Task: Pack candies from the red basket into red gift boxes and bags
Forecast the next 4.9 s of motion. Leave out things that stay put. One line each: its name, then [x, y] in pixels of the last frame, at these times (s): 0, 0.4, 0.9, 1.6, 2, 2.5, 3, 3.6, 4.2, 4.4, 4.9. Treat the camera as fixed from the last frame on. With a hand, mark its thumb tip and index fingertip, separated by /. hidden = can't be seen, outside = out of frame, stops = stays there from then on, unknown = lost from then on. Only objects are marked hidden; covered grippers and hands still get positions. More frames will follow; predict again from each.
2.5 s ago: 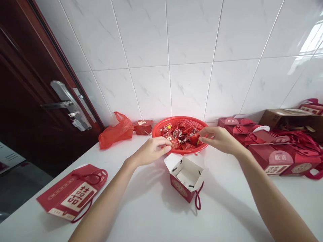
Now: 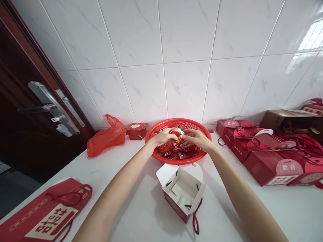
large red snack packet with yellow logo: [178, 135] [178, 137] [180, 138] [181, 137] [187, 135] [190, 127] [195, 129] [195, 129] [201, 127] stops
left hand: [179, 139]/[179, 135] [181, 140]/[182, 136] [183, 133]/[182, 134] [181, 130]/[174, 134] [183, 131]/[181, 136] [184, 136]/[184, 137] [166, 146]/[169, 143] [173, 151]/[174, 146] [200, 151]/[200, 148] [194, 147]/[194, 144] [177, 128]/[180, 123]
right hand: [181, 137]/[181, 133] [181, 140]/[180, 133] [181, 137]/[183, 137] [185, 130]/[189, 136] [191, 125]/[192, 130] [191, 125]/[191, 125] [194, 124]/[193, 125] [194, 123]/[194, 125] [201, 122]/[201, 122] stops

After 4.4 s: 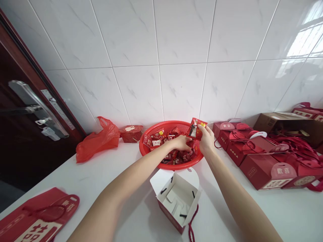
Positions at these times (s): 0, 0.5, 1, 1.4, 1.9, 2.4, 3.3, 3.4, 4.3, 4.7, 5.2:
large red snack packet with yellow logo: [197, 129] [198, 130] [196, 131] [195, 131] [194, 131] stops
left hand: [190, 151]/[190, 148] [173, 131]/[176, 126] [180, 166]/[190, 154] [180, 163]/[183, 157] [171, 144]/[178, 139] [175, 145]/[176, 146] [178, 163]/[185, 153] [178, 164]/[187, 153] [175, 145]/[177, 142] [175, 139]/[178, 135] [165, 143]/[165, 148]
right hand: [198, 125]/[198, 126] [198, 125]/[198, 126] [196, 125]/[197, 127] [195, 126]/[195, 127] [193, 127]/[193, 127] [191, 128]/[192, 128] stops

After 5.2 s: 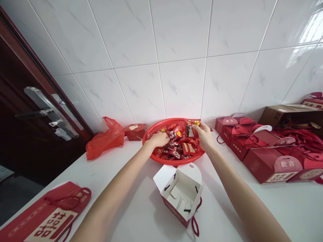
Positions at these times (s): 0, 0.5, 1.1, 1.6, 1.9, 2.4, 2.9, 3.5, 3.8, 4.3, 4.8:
large red snack packet with yellow logo: [194, 128] [193, 129] [193, 130] [192, 130] [192, 130] [185, 131] [187, 130] [178, 176] [178, 170] [181, 183] [181, 184]
handful of small wrapped candies: hidden hidden hidden hidden [172, 139] [176, 133] [177, 133] [186, 202] stops
left hand: [168, 139]/[168, 144] [173, 156]/[170, 148] [173, 144]/[178, 140] [174, 147]/[175, 142] [174, 134]/[176, 134] [180, 137]/[179, 130] [179, 136]/[176, 124] [165, 162]/[156, 164] [167, 178]/[163, 173] [162, 182]/[164, 176] [168, 151]/[173, 149]
right hand: [192, 125]/[192, 124] [192, 125]/[192, 125] [191, 126]/[192, 126] [190, 126]/[191, 126] [190, 126]/[191, 126] [182, 131]/[183, 129] [184, 133]/[186, 127] [184, 182]/[178, 179] [177, 174]/[183, 174] [187, 179]/[182, 178] [189, 160]/[184, 156]

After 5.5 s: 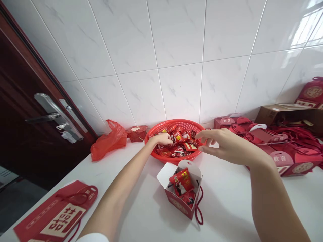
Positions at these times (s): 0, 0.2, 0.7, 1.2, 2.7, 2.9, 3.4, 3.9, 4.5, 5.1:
small red wrapped candy: hidden hidden hidden hidden [177, 131] [179, 132] [178, 136] [174, 160] hidden hidden
left hand: [171, 145]/[170, 146] [173, 139]/[179, 135] [171, 138]/[175, 136] [170, 141]/[170, 139] [177, 132]/[175, 130] [177, 132]/[175, 131] [178, 140]/[176, 135] [170, 159]/[174, 158] [181, 181]/[186, 186] [169, 170]/[166, 164]
right hand: [200, 146]/[195, 143] [199, 146]/[195, 143] [199, 147]/[194, 145] [198, 147]/[195, 145] [197, 148]/[193, 144] [187, 139]/[184, 133] [179, 140]/[177, 135] [187, 167]/[181, 168] [197, 161]/[198, 166] [194, 171]/[196, 164]

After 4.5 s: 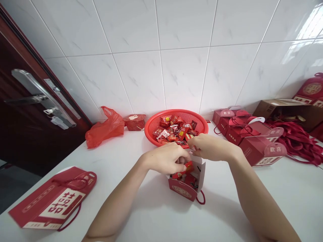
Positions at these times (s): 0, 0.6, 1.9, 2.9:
left hand: [183, 169]/[187, 173] [170, 157]/[167, 152] [181, 174]/[183, 168] [188, 179]/[183, 163]
right hand: [197, 149]/[199, 154] [195, 159]/[196, 153] [194, 167]/[192, 167] [204, 165]/[207, 163]

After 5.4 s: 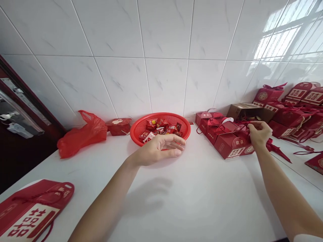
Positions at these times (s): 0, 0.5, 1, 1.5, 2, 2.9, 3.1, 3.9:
red gift box with cord handles: [30, 212] [30, 212] [14, 229] [150, 176] [163, 174] [166, 181] [166, 176] [166, 176]
left hand: [182, 153]/[186, 147] [148, 159]/[155, 156] [59, 199]/[60, 179] [145, 201]/[154, 165] [159, 161]/[149, 172] [156, 190]/[150, 168] [158, 186]/[153, 162] unknown
right hand: [247, 124]/[250, 126] [223, 122]/[222, 122] [189, 135]/[188, 136] [165, 163]/[160, 159] [165, 168]/[169, 167] [177, 182]/[177, 161] [178, 169]/[178, 156] [170, 145]/[167, 137]

